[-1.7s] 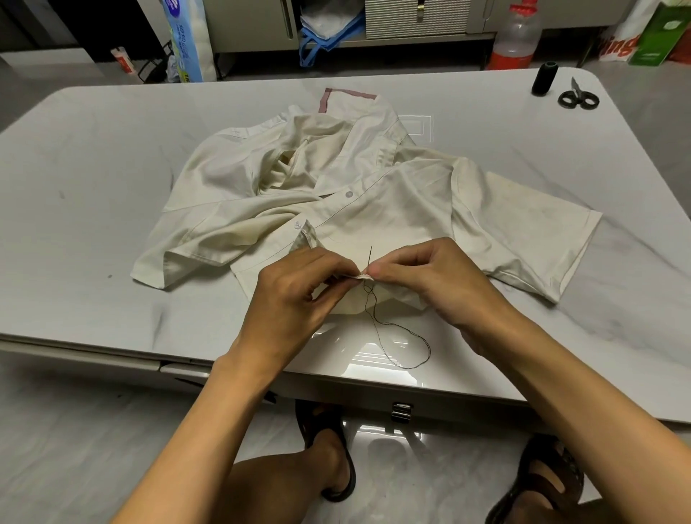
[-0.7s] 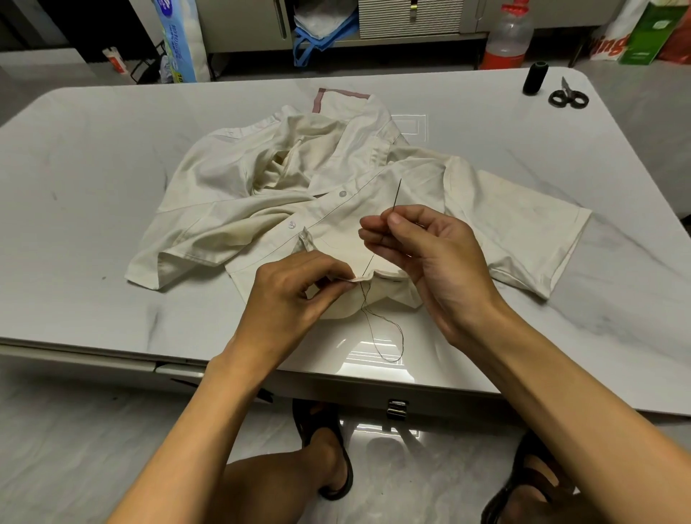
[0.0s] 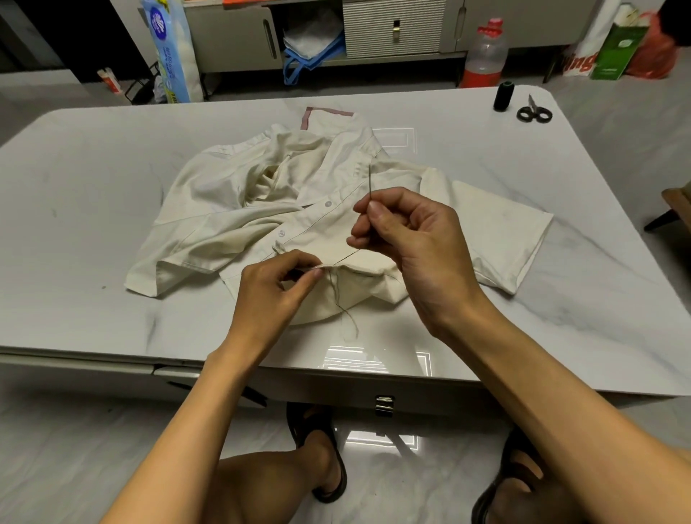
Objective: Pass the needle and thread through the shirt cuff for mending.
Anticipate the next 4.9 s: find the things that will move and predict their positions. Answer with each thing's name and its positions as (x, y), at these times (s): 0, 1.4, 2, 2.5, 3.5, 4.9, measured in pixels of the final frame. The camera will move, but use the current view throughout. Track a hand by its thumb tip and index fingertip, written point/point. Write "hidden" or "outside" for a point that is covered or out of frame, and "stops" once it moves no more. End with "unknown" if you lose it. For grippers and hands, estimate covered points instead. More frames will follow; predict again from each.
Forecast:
sewing needle with black thread: (370, 187) (389, 259) (349, 280) (351, 277) (345, 295) (346, 298)
left hand: (319, 270)/(319, 271) (331, 274)/(332, 280) (328, 274)/(330, 275) (324, 284)/(320, 283) (322, 291)/(319, 290) (322, 293)/(322, 286)
right hand: (372, 209)/(357, 211) (399, 272)/(385, 282) (356, 288)/(350, 293) (366, 283)/(354, 285) (368, 298)/(348, 295) (374, 299)/(348, 296)

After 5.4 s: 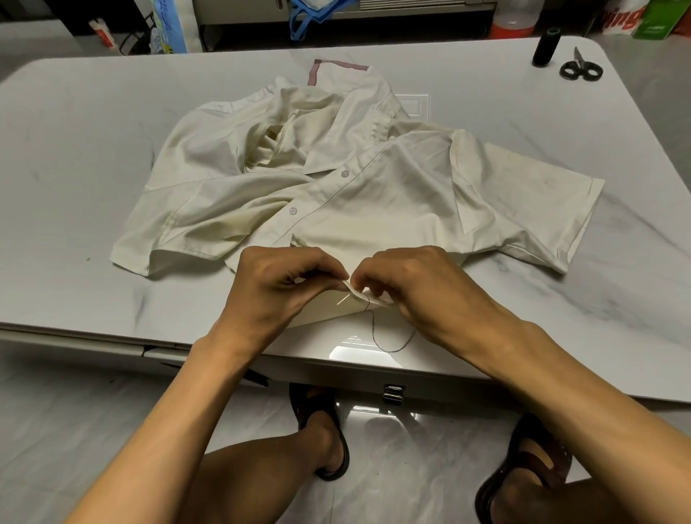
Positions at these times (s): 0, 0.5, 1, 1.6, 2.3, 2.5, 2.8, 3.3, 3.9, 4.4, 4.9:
sewing needle with black thread: (349, 295) (352, 296) (347, 298) (340, 288) (351, 257) (382, 225) (376, 200) (397, 179) (503, 169) (523, 391) (370, 263)
left hand: (344, 278)/(339, 271) (350, 280)/(345, 276) (353, 278)/(346, 274) (346, 270)/(345, 265) (343, 264)/(339, 256) (341, 263)/(335, 257) (340, 265)/(338, 254) (332, 252)/(330, 254) (329, 250)/(334, 250) (327, 248)/(330, 253) (328, 244)/(330, 253)
right hand: (382, 291)/(355, 293) (365, 278)/(363, 265) (365, 273)/(360, 261) (364, 277)/(351, 268) (360, 245)/(361, 248) (385, 213)/(384, 215) (375, 222)/(366, 204) (396, 199)/(383, 202) (505, 207)/(482, 222) (525, 397)/(521, 425) (384, 269)/(371, 279)

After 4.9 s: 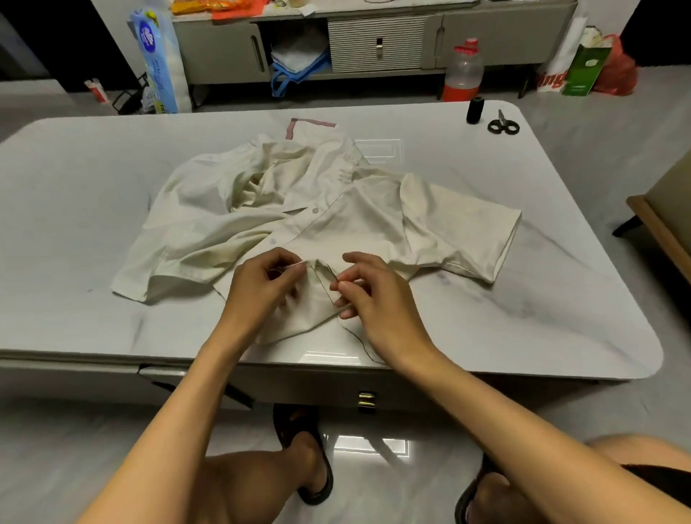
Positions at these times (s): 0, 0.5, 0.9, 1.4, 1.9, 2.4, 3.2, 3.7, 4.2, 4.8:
sewing needle with black thread: (334, 278) (345, 254) (343, 250) (319, 282) (318, 281) (319, 282) (321, 280) (321, 277) (326, 269) (323, 262)
left hand: (301, 266)/(303, 273) (305, 278)/(303, 285) (304, 278)/(303, 287) (302, 275)/(303, 281) (304, 274)/(306, 281) (307, 276)/(309, 280) (312, 274)/(310, 277) (309, 270)/(308, 270) (317, 265)/(314, 265) (322, 273)/(321, 270)
right hand: (344, 283)/(335, 290) (353, 260)/(345, 267) (354, 253)/(346, 258) (327, 282)/(313, 283) (330, 283)/(312, 282) (332, 285)/(312, 286) (336, 284)/(317, 289) (332, 281)/(316, 288) (334, 272)/(322, 282) (340, 275)/(341, 265)

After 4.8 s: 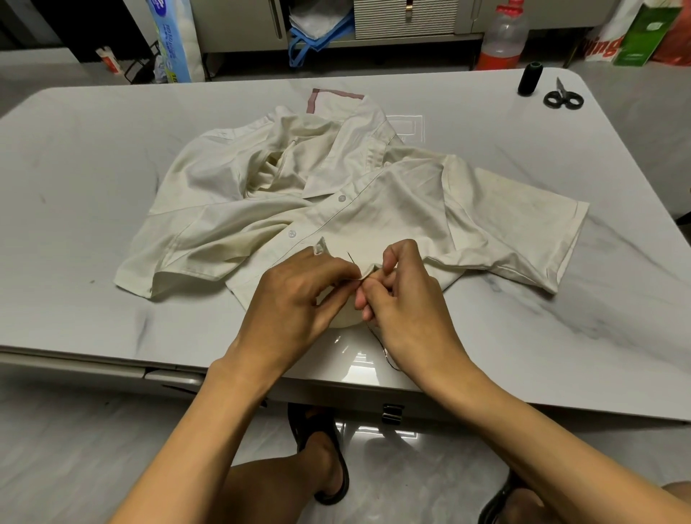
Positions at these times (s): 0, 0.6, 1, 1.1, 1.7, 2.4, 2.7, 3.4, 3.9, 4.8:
sewing needle with black thread: (355, 267) (358, 267) (360, 262) (361, 266) (409, 217) (398, 204) (415, 177) (535, 284) (416, 228) (346, 291)
left hand: (352, 278)/(350, 274) (347, 279)/(345, 277) (345, 276)/(343, 270) (342, 275)/(340, 269) (347, 282)/(341, 277) (348, 283)/(342, 280) (325, 261)/(325, 261) (318, 270)/(322, 276) (326, 284)/(325, 278) (320, 298)/(320, 293)
right hand: (375, 282)/(378, 272) (364, 283)/(368, 275) (363, 264)/(357, 273) (356, 274)/(353, 281) (396, 229)/(392, 232) (393, 222)/(381, 221) (415, 203)/(398, 204) (556, 331)/(521, 339) (433, 252)/(411, 256) (370, 294)/(352, 297)

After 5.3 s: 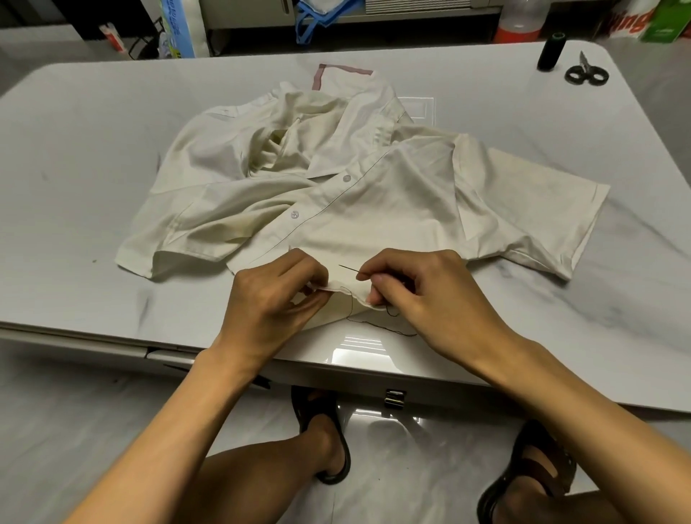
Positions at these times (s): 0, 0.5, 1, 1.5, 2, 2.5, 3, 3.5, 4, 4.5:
sewing needle with black thread: (353, 270) (350, 285) (346, 286) (348, 285) (346, 288) (350, 295) (340, 305) (345, 296) (336, 304) (345, 307)
left hand: (321, 277)/(313, 285) (318, 278)/(315, 280) (317, 278)/(316, 282) (318, 278)/(315, 280) (318, 278)/(316, 281) (321, 284)/(322, 280) (339, 292)/(335, 283) (340, 288)/(340, 281) stops
right hand: (377, 274)/(358, 277) (378, 282)/(353, 280) (370, 282)/(347, 282) (370, 282)/(347, 281) (370, 284)/(347, 284) (373, 288)/(351, 290) (364, 289)/(345, 298) (365, 277)/(363, 264) (357, 282)/(360, 270) (357, 280)/(362, 270)

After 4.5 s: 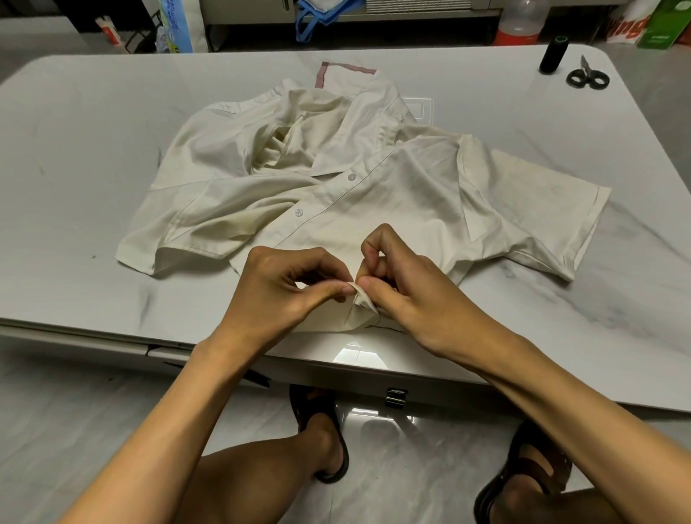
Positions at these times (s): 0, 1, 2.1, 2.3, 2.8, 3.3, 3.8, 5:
sewing needle with black thread: (352, 306) (352, 275) (420, 175) (446, 159) (517, 403) (414, 282) (379, 251) (382, 246)
left hand: (351, 285)/(348, 284) (346, 278)/(345, 269) (332, 256)/(335, 258) (334, 256)/(336, 259) (327, 255)/(331, 256) (325, 252)/(325, 256) (329, 265)/(327, 270) (327, 260)/(325, 273)
right hand: (364, 279)/(369, 268) (357, 268)/(360, 268) (411, 195)/(398, 201) (436, 189)/(418, 198) (521, 414)/(523, 454) (416, 299)/(403, 313) (385, 260)/(374, 272) (392, 252)/(384, 262)

